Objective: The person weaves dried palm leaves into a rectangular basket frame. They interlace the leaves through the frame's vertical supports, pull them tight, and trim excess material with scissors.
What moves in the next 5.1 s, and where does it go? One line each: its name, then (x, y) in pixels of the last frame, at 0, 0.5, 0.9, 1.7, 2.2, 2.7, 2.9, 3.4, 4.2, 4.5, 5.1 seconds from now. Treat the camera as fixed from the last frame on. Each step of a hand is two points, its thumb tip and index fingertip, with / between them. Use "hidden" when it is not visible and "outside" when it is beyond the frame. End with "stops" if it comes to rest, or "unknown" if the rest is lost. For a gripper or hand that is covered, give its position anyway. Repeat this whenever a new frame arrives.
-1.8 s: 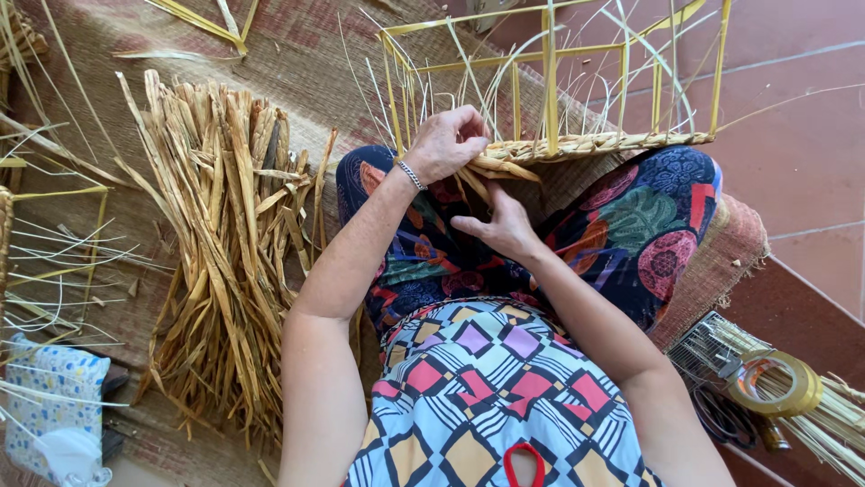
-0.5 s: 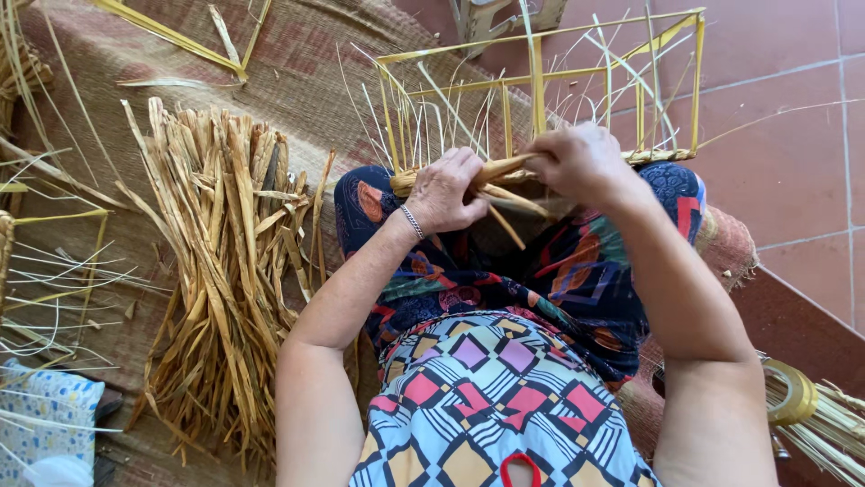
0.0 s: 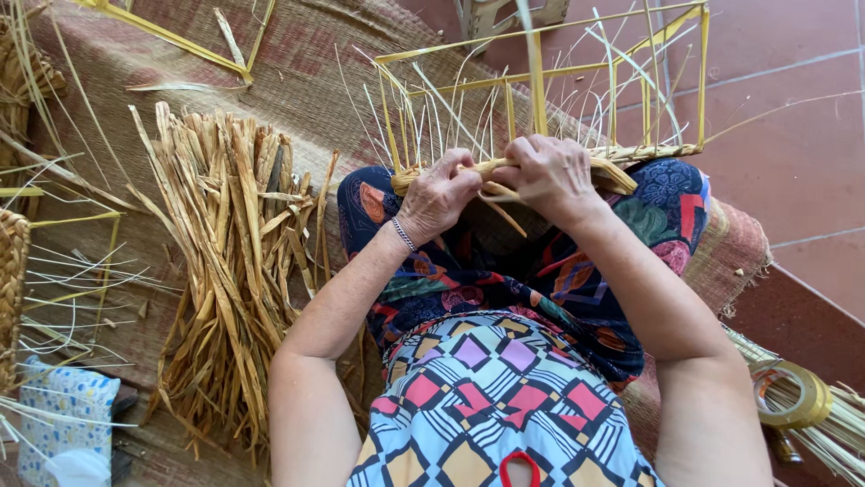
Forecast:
left hand: (480, 188)/(475, 183) (471, 152)/(465, 145) (474, 152)/(469, 146) (499, 200)/(502, 173) (490, 183)/(500, 163) (494, 182)/(486, 179) (496, 161)/(485, 158) (497, 156)/(482, 133) (519, 191)/(511, 169) (510, 171)/(505, 160) (520, 146)/(499, 144)
right hand: (493, 172)/(513, 158) (513, 186)/(525, 194) (498, 209)/(523, 175) (521, 181)/(517, 167) (521, 179)/(529, 176) (506, 168)/(533, 169) (506, 177)/(528, 176) (525, 200)/(537, 186) (564, 154)/(578, 158) (552, 170)/(566, 148) (525, 174)/(544, 186)

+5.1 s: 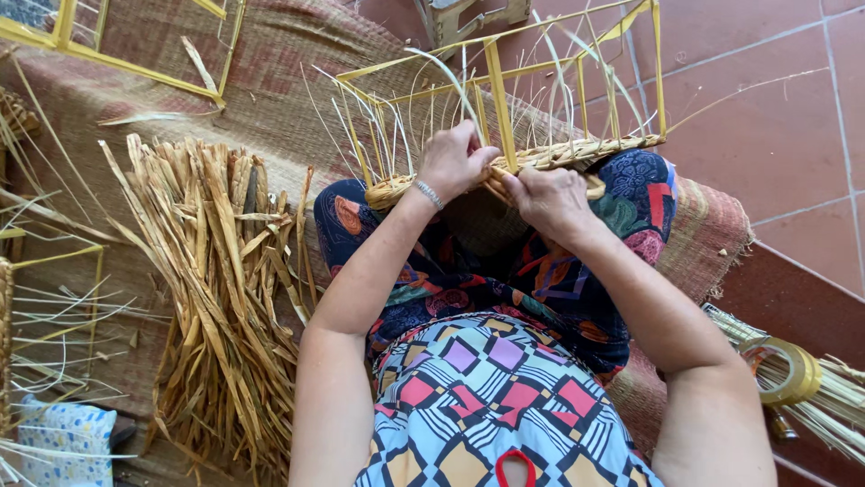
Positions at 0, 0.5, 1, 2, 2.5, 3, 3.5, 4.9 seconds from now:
yellow rectangular basket frame with partly woven base: (500, 108) (493, 105) (500, 105) (496, 114) (499, 145) (486, 156) (483, 159) (493, 126)
thin white strip: hidden hidden hidden (450, 56) (466, 75) (454, 78) (451, 83) (451, 65)
left hand: (496, 152)/(476, 152) (495, 150)/(477, 145) (495, 143)/(484, 148) (460, 74)/(456, 63) (464, 91)/(460, 71) (474, 109)/(469, 102) (480, 118)/(471, 107) (406, 108)/(408, 111)
right hand: (504, 179)/(524, 189) (504, 202)/(521, 179) (499, 200)/(511, 178) (493, 171)/(499, 155) (489, 118)/(487, 109) (489, 94)/(486, 93) (488, 98)/(485, 106) (574, 153)/(574, 162)

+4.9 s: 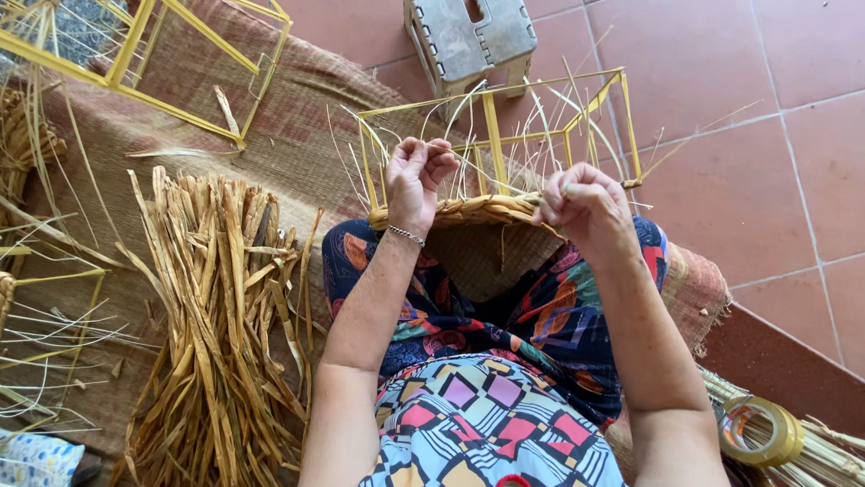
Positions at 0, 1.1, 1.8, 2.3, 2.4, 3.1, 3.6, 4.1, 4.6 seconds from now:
yellow rectangular basket frame with partly woven base: (497, 160) (516, 162) (471, 159) (494, 157) stops
large black scissors: hidden hidden (608, 310) (628, 352) (656, 369) (514, 293) stops
thin white strip: (462, 108) (519, 236) (400, 209) (428, 252) (429, 250) (412, 234) (417, 238) (427, 246) (429, 219)
left hand: (420, 141)/(422, 144) (504, 219)/(501, 202) (423, 198)/(425, 195) (465, 210)/(461, 205) (464, 213)/(460, 209) (461, 215)/(454, 213) (464, 216)/(457, 214) (469, 224)/(462, 221) (456, 211)/(452, 212)
right hand: (568, 185)/(567, 192) (550, 275)/(549, 273) (623, 281)/(626, 284) (621, 339)/(645, 340) (660, 343)/(676, 336) (530, 289)/(494, 309) (536, 282)/(494, 304) (519, 285)/(495, 300) (504, 300)/(502, 301)

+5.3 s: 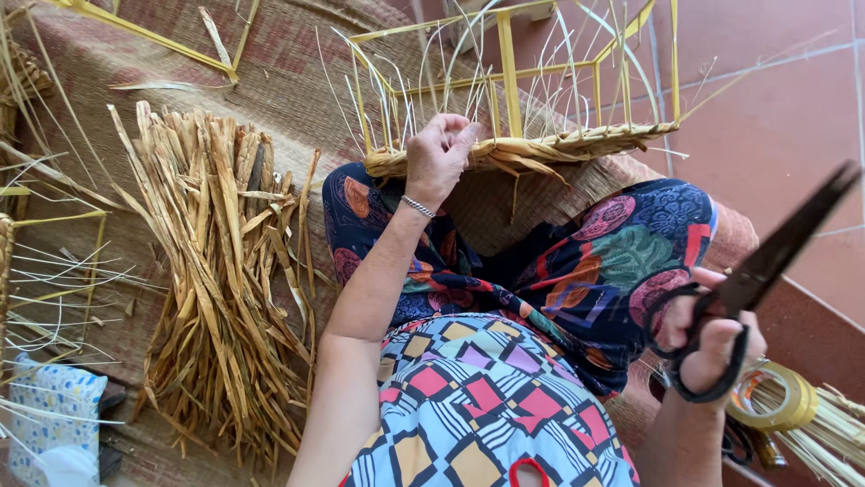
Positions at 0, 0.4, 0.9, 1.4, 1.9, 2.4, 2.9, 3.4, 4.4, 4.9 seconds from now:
yellow rectangular basket frame with partly woven base: (511, 88) (492, 89) (492, 89) (492, 89) (509, 86) (518, 89) (512, 90) (512, 89) (504, 108) (513, 96)
large black scissors: (743, 287) (688, 287) hidden hidden hidden hidden hidden hidden hidden (681, 266)
left hand: (471, 128)/(466, 126) (296, 96)/(299, 112) (290, 118)/(296, 122) (403, 136)/(405, 127) (491, 132)/(486, 109) (508, 137)/(496, 114) (502, 164)/(511, 144) (508, 162)/(504, 143) (502, 149)/(500, 149) (500, 165)/(499, 144)
right hand: (731, 330)/(701, 276) (674, 273)/(678, 274) (625, 294)/(617, 298) (747, 198)/(748, 196) (509, 178)/(527, 160) (535, 172)/(544, 167) (568, 154)/(572, 149) (540, 150)/(542, 127) (516, 135)/(508, 129) (528, 159)/(536, 151)

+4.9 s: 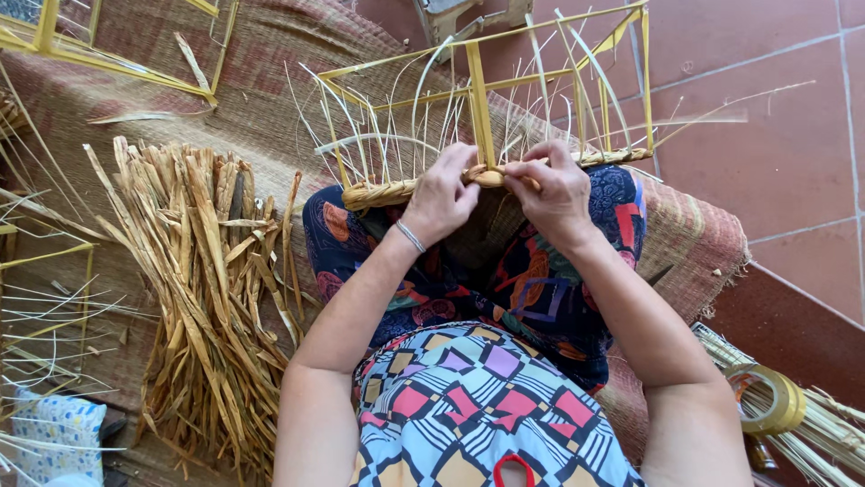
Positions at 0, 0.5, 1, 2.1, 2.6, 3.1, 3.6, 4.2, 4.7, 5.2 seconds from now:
yellow rectangular basket frame with partly woven base: (484, 119) (493, 123) (472, 136) (474, 114) (488, 113) stops
long dried palm leaf: hidden hidden hidden (724, 209) (606, 185) (625, 193) (612, 173) (559, 235) (586, 168) (555, 171)
left hand: (477, 185)/(475, 165) (480, 194)/(492, 171) (228, 219)/(204, 222) (486, 184)/(494, 164) (483, 190)/(488, 184) (500, 165)/(507, 149) (512, 181)/(521, 159) (525, 179)/(521, 159) (506, 165)/(518, 149) (523, 177)/(522, 163)
right hand: (504, 178)/(511, 170) (526, 188)/(536, 190) (533, 171)/(547, 161) (776, 197)/(795, 186) (512, 167)/(522, 166) (525, 186)/(536, 173) (536, 172)/(533, 163) (534, 157)/(541, 156) (601, 157)/(600, 152) (545, 159)/(560, 137)

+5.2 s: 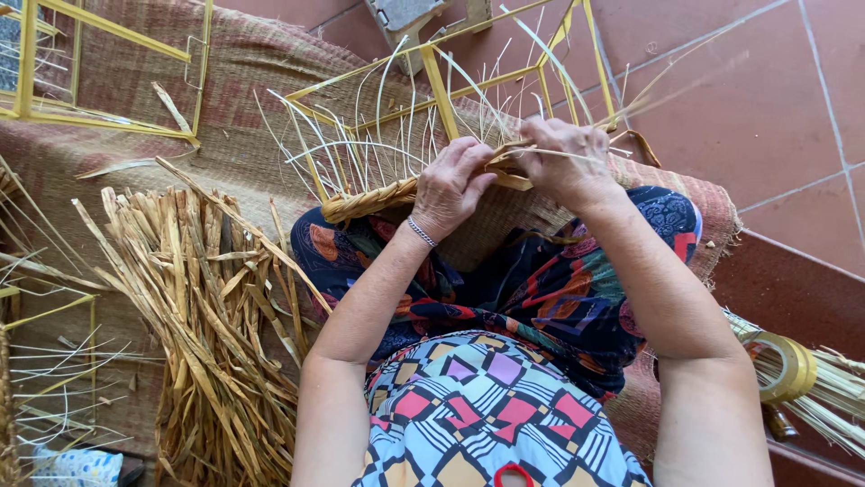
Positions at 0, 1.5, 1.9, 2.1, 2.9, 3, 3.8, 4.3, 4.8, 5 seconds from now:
left hand: (490, 173)/(486, 158) (487, 146)/(476, 142) (500, 142)/(488, 141) (500, 140)/(494, 135) (501, 192)/(495, 166) (506, 182)/(494, 159) (496, 142)/(486, 143) (500, 138)/(494, 131) (497, 175)/(512, 143) (505, 166)/(508, 158)
right hand: (509, 151)/(521, 128) (520, 156)/(536, 134) (508, 201)/(523, 181) (507, 210)/(522, 192) (529, 161)/(533, 164) (539, 164)/(559, 168) (511, 160)/(533, 165) (533, 169)/(540, 163) (535, 159)/(530, 146) (533, 153)/(527, 135)

